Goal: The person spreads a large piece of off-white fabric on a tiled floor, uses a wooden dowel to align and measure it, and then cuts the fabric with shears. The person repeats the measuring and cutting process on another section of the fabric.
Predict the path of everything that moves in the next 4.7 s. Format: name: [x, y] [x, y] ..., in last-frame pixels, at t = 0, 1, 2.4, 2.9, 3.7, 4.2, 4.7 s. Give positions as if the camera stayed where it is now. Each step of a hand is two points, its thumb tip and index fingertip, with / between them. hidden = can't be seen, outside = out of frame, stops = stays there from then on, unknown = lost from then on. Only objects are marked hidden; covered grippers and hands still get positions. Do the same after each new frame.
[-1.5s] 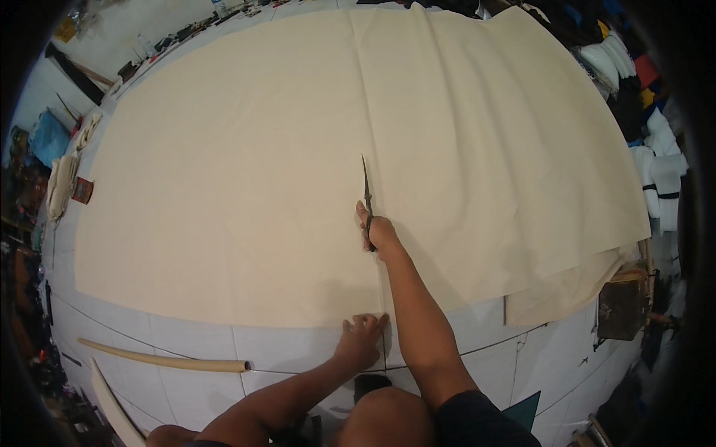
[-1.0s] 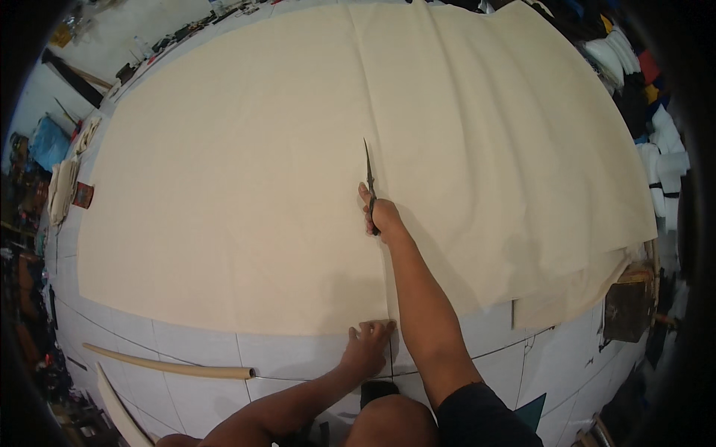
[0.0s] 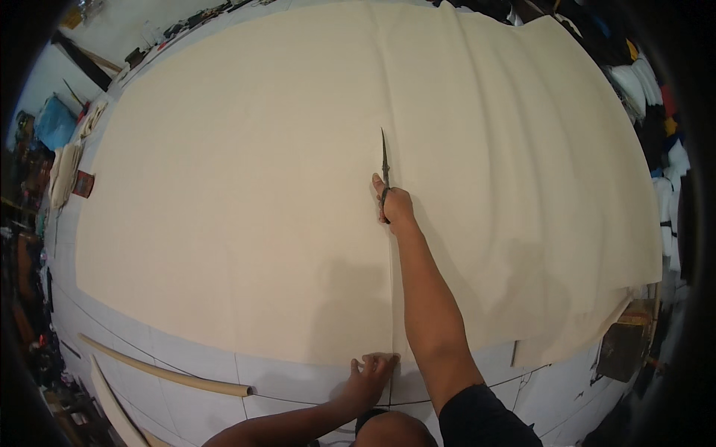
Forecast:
black tailor's shears: [386, 175] [384, 142] [386, 137] [385, 125] [382, 89] [380, 74] [379, 65]
left hand: [380, 382]/[394, 355] [383, 383]/[396, 357] [391, 209]/[363, 180] [391, 219]/[361, 186] [393, 220]/[363, 189] stops
right hand: [374, 174]/[381, 199] [374, 139]/[381, 162] [376, 144]/[381, 165] [374, 130]/[381, 151] [372, 93]/[379, 112] [371, 76]/[377, 95] [369, 64]/[376, 81]

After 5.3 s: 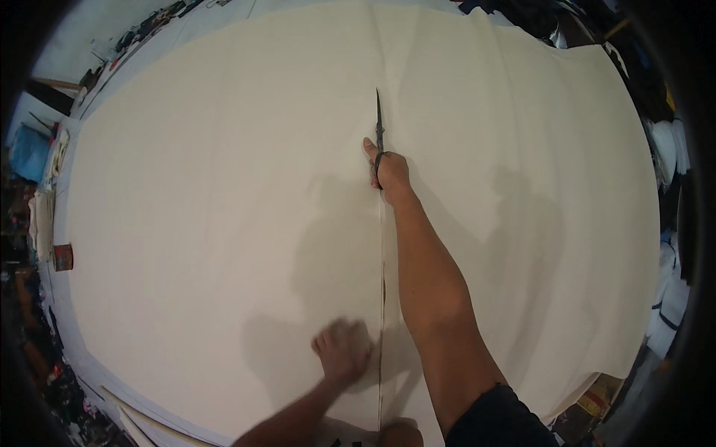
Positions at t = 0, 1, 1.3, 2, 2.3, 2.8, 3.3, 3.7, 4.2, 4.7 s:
black tailor's shears: [379, 136] [370, 93] [367, 74] [366, 55] [363, 40] [361, 26] [359, 21] [357, 21] [353, 12] [354, 5]
right hand: [362, 138]/[372, 165] [367, 131]/[375, 158] [364, 112]/[372, 136] [361, 92]/[372, 115] [360, 73]/[369, 97] [359, 58]/[368, 79] [356, 47]/[364, 69] [355, 45]/[364, 66] [352, 33]/[361, 51] [352, 22]/[360, 40]

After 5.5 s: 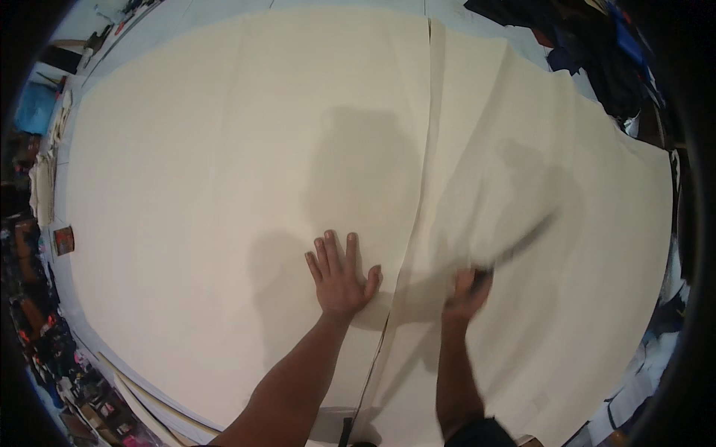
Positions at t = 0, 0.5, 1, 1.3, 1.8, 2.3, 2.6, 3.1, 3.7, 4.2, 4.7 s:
black tailor's shears: [506, 256] [439, 390] [442, 407] outside outside outside stops
large off-white fabric sheet: [537, 255] [537, 255] [537, 255] [537, 255] [537, 255] [537, 255] [461, 435] [504, 406] outside hidden hidden
left hand: [374, 269]/[350, 236] [381, 261]/[349, 223] [314, 364]/[302, 338] [199, 406]/[195, 401] [220, 423]/[214, 414] outside outside outside outside outside outside
right hand: [472, 268]/[474, 268] [418, 389]/[440, 394] [420, 381]/[446, 383] [400, 438]/[407, 439] outside [368, 442]/[378, 437] [351, 436]/[363, 431] outside outside unknown

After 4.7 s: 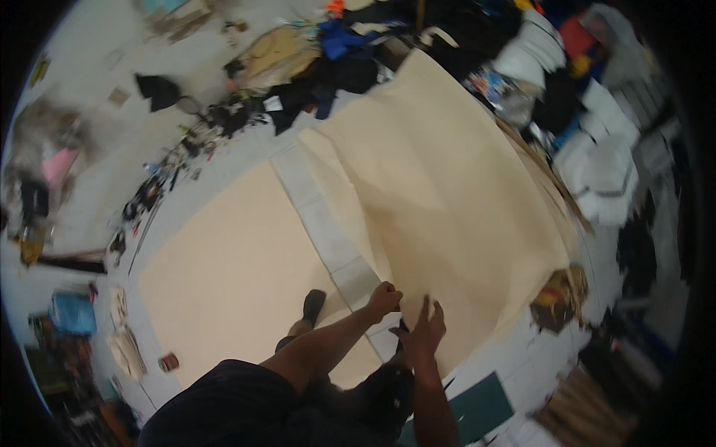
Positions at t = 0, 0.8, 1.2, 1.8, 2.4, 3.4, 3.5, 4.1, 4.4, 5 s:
large off-white fabric sheet: [442, 207] [430, 271] [430, 237] [278, 290] [226, 322] [240, 340] [235, 337] [217, 344] [206, 330] [194, 345]
left hand: [401, 293]/[396, 293] [279, 238]/[283, 238] [186, 137]/[203, 138] [89, 231]/[96, 221] [85, 279]/[90, 272] [109, 293]/[113, 291] [110, 293]/[113, 291] [93, 268]/[97, 265] [66, 248]/[68, 247] [115, 309]/[116, 307]
right hand: [409, 320]/[423, 307] outside outside outside [161, 442]/[167, 443] [158, 415]/[161, 415] [159, 415]/[162, 415] outside outside [160, 417]/[162, 416]

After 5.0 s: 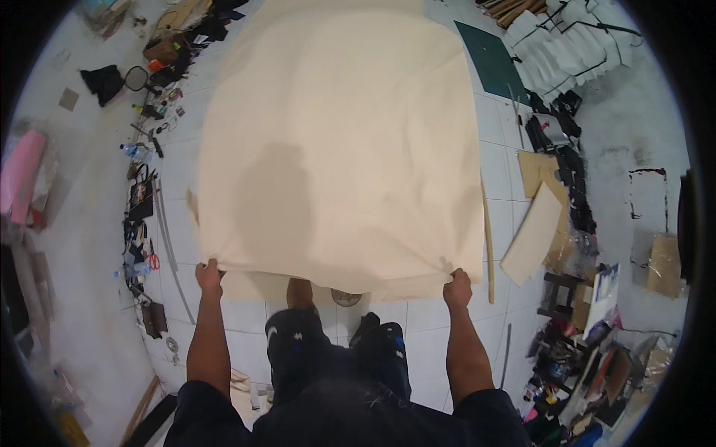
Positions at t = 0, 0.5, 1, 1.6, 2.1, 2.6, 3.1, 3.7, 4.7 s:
large off-white fabric sheet: [339, 145] [327, 182] [321, 201] [294, 201] [282, 232] [303, 203] [310, 209] [337, 218] [327, 203]
left hand: [213, 259]/[213, 263] [259, 278]/[260, 277] [251, 274]/[252, 275] [226, 263]/[226, 266] [178, 265]/[175, 265] [222, 257]/[222, 255] [210, 275]/[207, 274] [145, 250]/[140, 247] [231, 283]/[230, 279]
right hand: [455, 282]/[454, 274] [428, 276]/[429, 270] [409, 287]/[411, 282] [424, 278]/[425, 276] [454, 259]/[457, 255] [431, 275]/[437, 270] [423, 284]/[424, 276] [491, 235]/[500, 229] [415, 289]/[420, 281]

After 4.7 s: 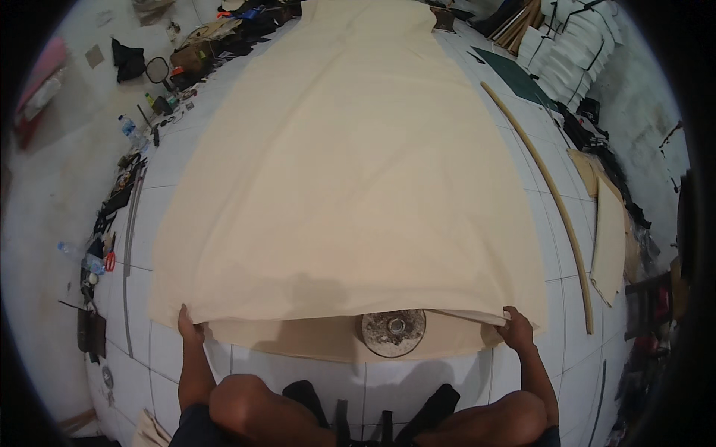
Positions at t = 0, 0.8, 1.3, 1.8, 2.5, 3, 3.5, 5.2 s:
large off-white fabric sheet: [352, 168] [402, 158] [361, 180] [369, 175] [308, 183] [325, 180] [347, 256] [275, 122]
round red metal can: [393, 331] [393, 331] [393, 331] [393, 331] [393, 331] [389, 323] [394, 405] [403, 396]
left hand: [186, 306]/[189, 302] [141, 264]/[144, 260] [209, 305]/[209, 301] [159, 279]/[149, 269] [201, 292]/[204, 300] [259, 305]/[264, 304] [262, 317]/[267, 323] [108, 245]/[113, 242]
right hand: [501, 324]/[508, 310] [593, 218]/[595, 203] [515, 319]/[519, 311] [512, 314]/[517, 307] [494, 311]/[499, 286] [398, 337]/[401, 318] [405, 416]/[407, 402] [593, 192]/[601, 183]

